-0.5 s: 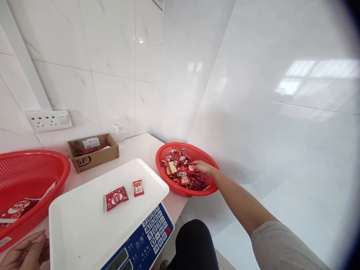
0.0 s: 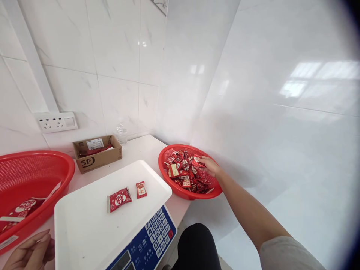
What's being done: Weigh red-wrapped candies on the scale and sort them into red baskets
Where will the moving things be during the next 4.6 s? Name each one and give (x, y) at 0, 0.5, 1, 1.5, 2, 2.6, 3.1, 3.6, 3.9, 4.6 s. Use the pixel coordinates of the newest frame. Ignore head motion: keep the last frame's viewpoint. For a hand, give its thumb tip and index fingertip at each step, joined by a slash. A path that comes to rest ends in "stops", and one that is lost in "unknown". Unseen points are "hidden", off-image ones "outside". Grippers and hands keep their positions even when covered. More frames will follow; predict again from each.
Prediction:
wide red candy packet: (119, 200) (119, 200) (119, 200) (119, 200) (119, 200) (120, 214) (119, 219) (126, 222) (127, 222) (128, 218)
dark red candy packet: hidden (159, 170) (134, 209) (134, 209) (131, 214) (139, 214) (139, 214) (140, 213) (140, 210) (140, 210)
red candy with round white logo: (197, 161) (171, 166) (138, 180) (126, 189) (115, 193) (109, 199) (105, 206) (110, 208) (110, 208) hidden
narrow red candy packet: hidden hidden hidden hidden (129, 180) (126, 178) (117, 186) (122, 189) (122, 189) (119, 187)
right hand: (195, 159)/(195, 159) (169, 166)/(165, 164) (141, 177)/(138, 180) (134, 198)/(126, 184) (124, 216)/(118, 196) (115, 213)/(115, 203) (109, 227)/(104, 207) (125, 228)/(118, 216) (167, 204)/(162, 201) (180, 211)/(175, 211)

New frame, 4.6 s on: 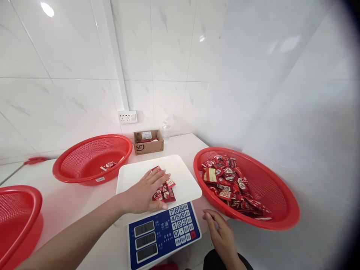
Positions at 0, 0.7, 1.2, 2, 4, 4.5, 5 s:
wide red candy packet: (157, 195) (163, 189) (164, 188) (171, 183) stops
dark red candy packet: (168, 194) (172, 183) (172, 180) (172, 174) (169, 173) stops
narrow red candy packet: (156, 170) hidden hidden hidden hidden hidden (149, 185)
left hand: (168, 209)/(170, 176) (172, 182)/(169, 172) (168, 189)/(172, 174) (173, 178)/(167, 168) (163, 174)/(166, 173) (162, 170)/(164, 167) (158, 171)/(160, 167)

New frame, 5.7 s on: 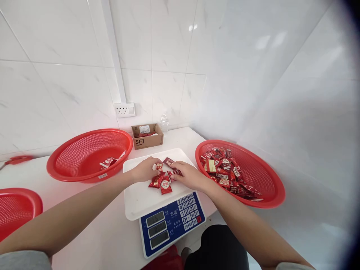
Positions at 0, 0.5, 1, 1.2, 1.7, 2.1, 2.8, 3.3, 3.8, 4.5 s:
wide red candy packet: (175, 174) (176, 173) (175, 172) (178, 174) (177, 172) (180, 178) (179, 178) (177, 180) (174, 178) (177, 181)
narrow red candy packet: (156, 181) (154, 181) hidden hidden hidden hidden hidden hidden (152, 189) hidden
left hand: (158, 172)/(162, 165) (163, 171)/(164, 161) (169, 180)/(165, 161) (168, 178)/(165, 161) (178, 180)/(175, 160) (183, 184)/(183, 173) (180, 184)/(182, 172) (180, 185)/(180, 172) (164, 175)/(163, 160) (177, 176)/(171, 161)
right hand: (171, 176)/(167, 165) (173, 177)/(168, 163) (171, 175)/(168, 162) (174, 178)/(170, 164) (185, 175)/(180, 160) (222, 172)/(216, 161) (243, 187)/(237, 182) (242, 176)/(235, 176) (240, 177)/(233, 172) (240, 183)/(235, 177)

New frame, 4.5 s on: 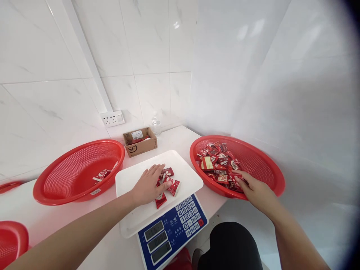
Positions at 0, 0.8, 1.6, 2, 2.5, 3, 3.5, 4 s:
wide red candy packet: (173, 187) (166, 180) (163, 179) (160, 184) hidden hidden hidden hidden
small red and cream candy: hidden (171, 191) (164, 192) (166, 186) (169, 180) (171, 175) (171, 174) (175, 180)
dark red candy packet: (168, 173) (172, 173) (171, 175) (172, 180) (172, 179) (171, 184) (171, 183) (169, 187)
left hand: (171, 182)/(165, 165) (175, 182)/(170, 166) (171, 182)/(167, 163) (168, 192)/(175, 176) (172, 182)/(167, 169) (168, 182)/(166, 166) (164, 173)/(164, 163) (173, 187)/(173, 172)

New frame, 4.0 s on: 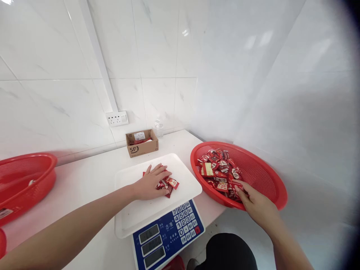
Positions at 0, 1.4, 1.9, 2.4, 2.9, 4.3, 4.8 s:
small red and cream candy: (173, 183) (174, 188) (174, 188) (166, 186) stops
dark red candy packet: (167, 191) (162, 190) (159, 193) (156, 199) (160, 197) (158, 193) (156, 193)
left hand: (171, 190)/(172, 175) (170, 183)/(169, 168) (164, 186)/(159, 165) (160, 194)/(157, 170) (167, 197)/(162, 168) (163, 191)/(157, 167) (162, 191)/(157, 168)
right hand: (237, 187)/(233, 181) (237, 187)/(233, 181) (219, 183)/(217, 174) (170, 188)/(161, 186) (167, 183)/(161, 171) unknown

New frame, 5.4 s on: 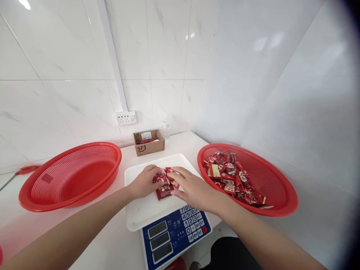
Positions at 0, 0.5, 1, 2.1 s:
red plastic basket: (72, 176) (72, 176) (77, 173) (88, 170)
left hand: (163, 181)/(164, 176) (158, 181)/(155, 161) (119, 173)/(116, 165) (174, 180)/(173, 180)
right hand: (172, 191)/(165, 176) (167, 194)/(165, 167) (216, 188)/(213, 176) (216, 190)/(212, 179)

